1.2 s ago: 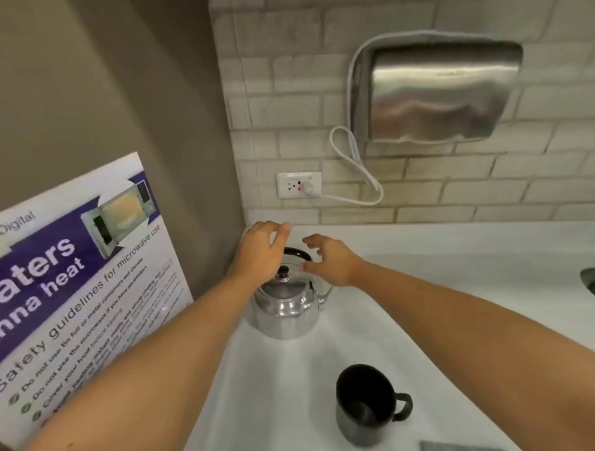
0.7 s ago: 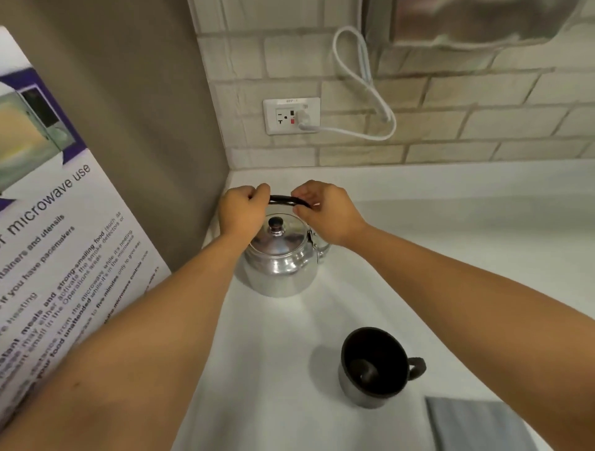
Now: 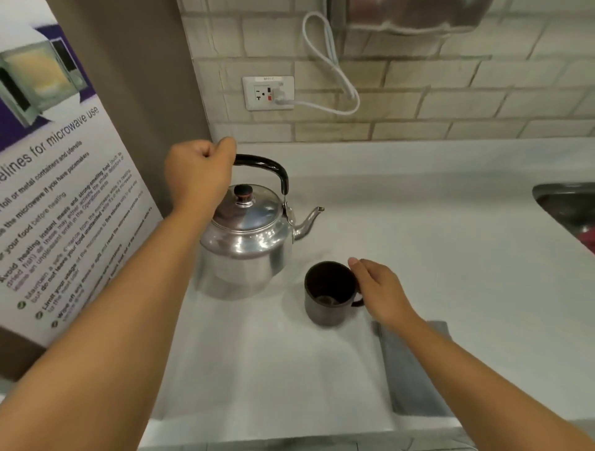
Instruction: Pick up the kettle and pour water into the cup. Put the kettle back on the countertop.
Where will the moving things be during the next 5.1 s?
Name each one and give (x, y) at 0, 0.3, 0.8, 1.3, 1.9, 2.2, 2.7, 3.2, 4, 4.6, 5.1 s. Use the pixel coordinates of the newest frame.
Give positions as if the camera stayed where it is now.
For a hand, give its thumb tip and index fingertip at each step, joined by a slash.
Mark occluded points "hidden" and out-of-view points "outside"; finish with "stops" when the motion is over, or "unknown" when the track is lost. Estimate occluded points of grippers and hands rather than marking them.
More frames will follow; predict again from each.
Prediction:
silver kettle with black handle: (246, 232) (244, 263) (240, 269) (241, 255) (230, 243) (228, 240) (250, 251) (251, 262) (249, 210) (253, 212) (256, 219)
dark brown mug: (330, 293) (334, 289) (339, 288) stops
left hand: (225, 146)/(212, 174) (232, 172)/(219, 199) (254, 168)/(241, 192) (270, 153)/(255, 174) (271, 140)/(255, 156) (273, 137)/(254, 152) (283, 151)/(267, 169) (262, 170)/(248, 191) (235, 143)/(227, 162) (236, 151)/(232, 170) (230, 167)/(241, 166)
right hand: (352, 258)/(363, 286) (359, 254)/(363, 286) (367, 254)/(373, 286) (366, 254)/(371, 286) (364, 254)/(372, 285) (365, 254)/(373, 284) (364, 254)/(373, 284) (364, 255)/(373, 286) (270, 149)/(271, 165) (261, 158)/(273, 171) (263, 162)/(271, 164)

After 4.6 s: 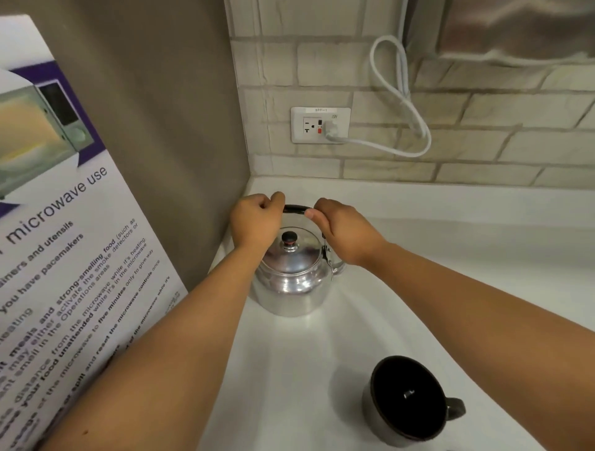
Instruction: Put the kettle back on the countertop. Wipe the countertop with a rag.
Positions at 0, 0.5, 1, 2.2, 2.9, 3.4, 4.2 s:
silver kettle with black handle: (291, 270) (291, 269) (292, 269) (299, 282) stops
dark brown mug: (406, 401) (406, 401) (406, 401) (396, 391) (357, 353) (396, 376) (397, 388)
folded gray rag: outside outside outside (448, 396) (453, 373) outside outside
left hand: (277, 195)/(271, 220) (268, 209)/(280, 208) (266, 212)/(264, 216) (435, 440)/(395, 371) (395, 405)/(352, 337) (433, 431)/(391, 362) outside/(369, 341)
right hand: (308, 208)/(320, 224) (307, 207)/(315, 208) (318, 219)/(327, 233) (456, 410)/(454, 365) (452, 388)/(451, 347) outside/(467, 445) outside/(467, 430)

